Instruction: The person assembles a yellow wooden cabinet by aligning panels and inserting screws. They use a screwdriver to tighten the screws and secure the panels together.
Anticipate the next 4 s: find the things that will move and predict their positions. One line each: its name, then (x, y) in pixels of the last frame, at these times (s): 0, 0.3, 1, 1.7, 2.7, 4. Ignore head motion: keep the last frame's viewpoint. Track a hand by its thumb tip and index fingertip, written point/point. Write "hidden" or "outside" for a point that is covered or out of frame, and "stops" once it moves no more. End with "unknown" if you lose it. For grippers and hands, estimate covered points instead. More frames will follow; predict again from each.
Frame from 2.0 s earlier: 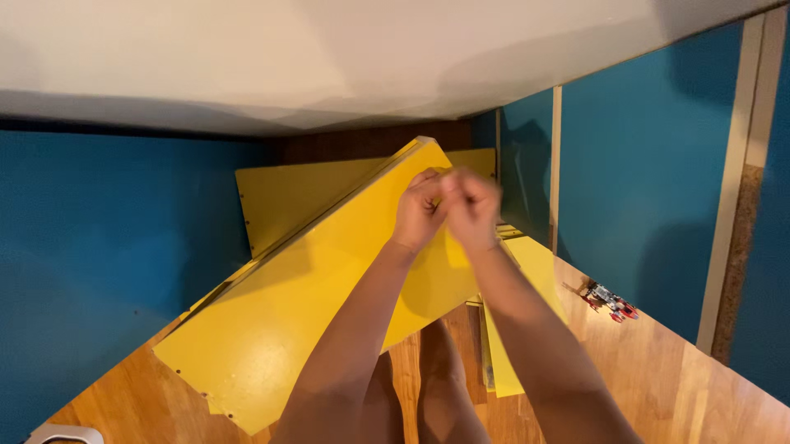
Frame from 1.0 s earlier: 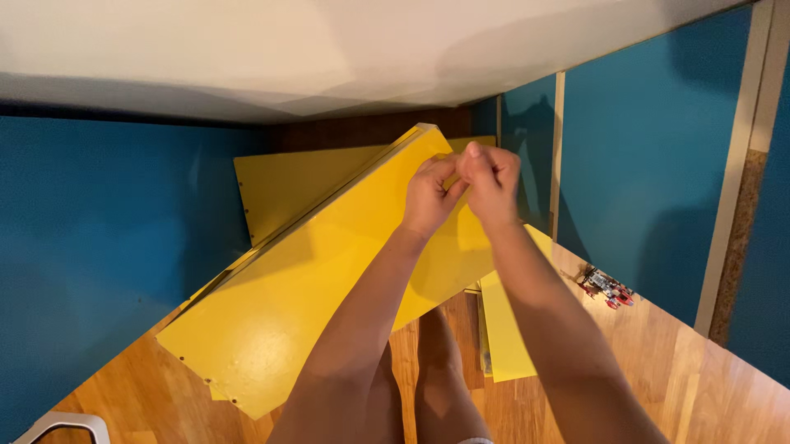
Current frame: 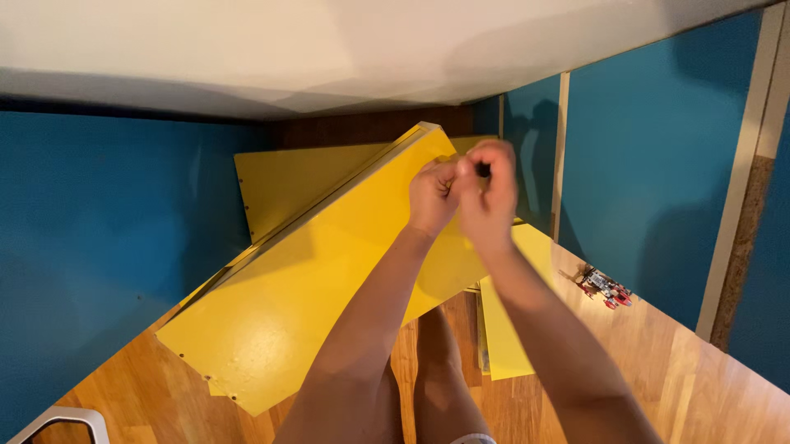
black-handled screwdriver: (481, 169) (478, 175) (482, 164) (477, 164) (472, 167) (465, 174)
left hand: (465, 177)/(466, 176) (467, 179)/(467, 174) (471, 178)/(474, 171) (472, 173)/(474, 164) (471, 174)/(477, 157) (461, 183)/(467, 168)
right hand: (466, 162)/(476, 173) (450, 161)/(466, 176) (467, 162)/(470, 163) (484, 155)/(477, 165) (464, 175)/(491, 177) (460, 182)/(477, 170)

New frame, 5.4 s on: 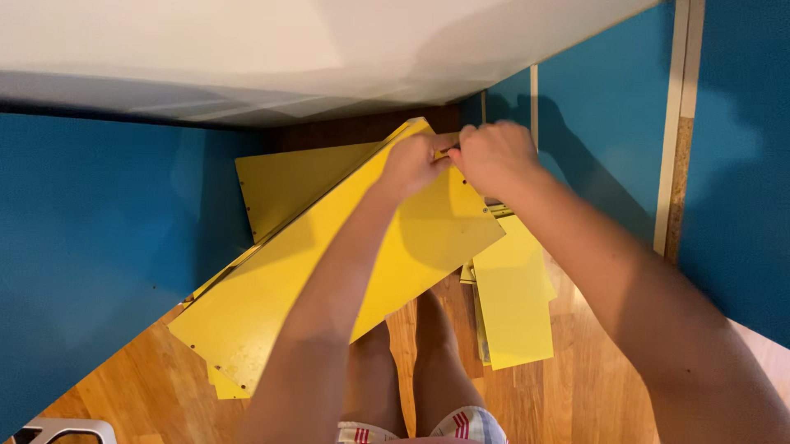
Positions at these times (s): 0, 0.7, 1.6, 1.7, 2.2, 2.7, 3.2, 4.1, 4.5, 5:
right hand: (452, 155)/(476, 148) (451, 153)/(471, 147) (453, 160)/(453, 147) (450, 159)/(452, 145) (457, 161)/(448, 147) (453, 148)/(472, 143) (452, 159)/(447, 148) (451, 142)/(466, 138) (461, 158)/(453, 148) (460, 170)/(454, 157)

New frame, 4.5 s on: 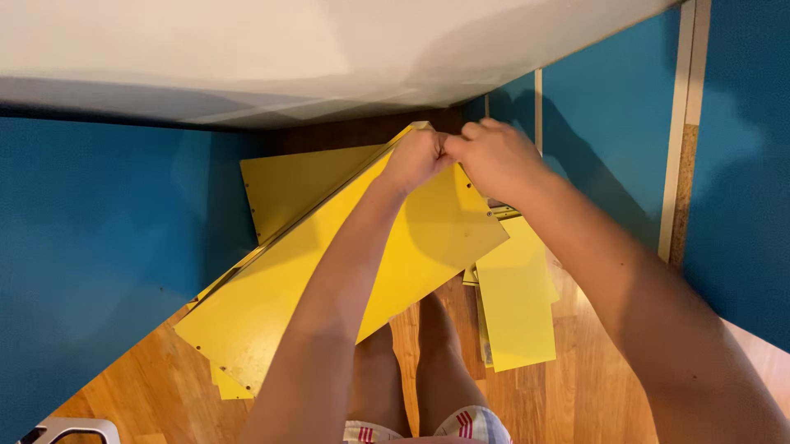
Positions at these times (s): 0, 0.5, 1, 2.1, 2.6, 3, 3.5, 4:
right hand: (466, 160)/(457, 151) (464, 172)/(458, 160) (458, 157)/(473, 145) (449, 164)/(460, 149) (458, 163)/(466, 147) (459, 166)/(468, 149) (455, 165)/(460, 149) (463, 168)/(470, 148)

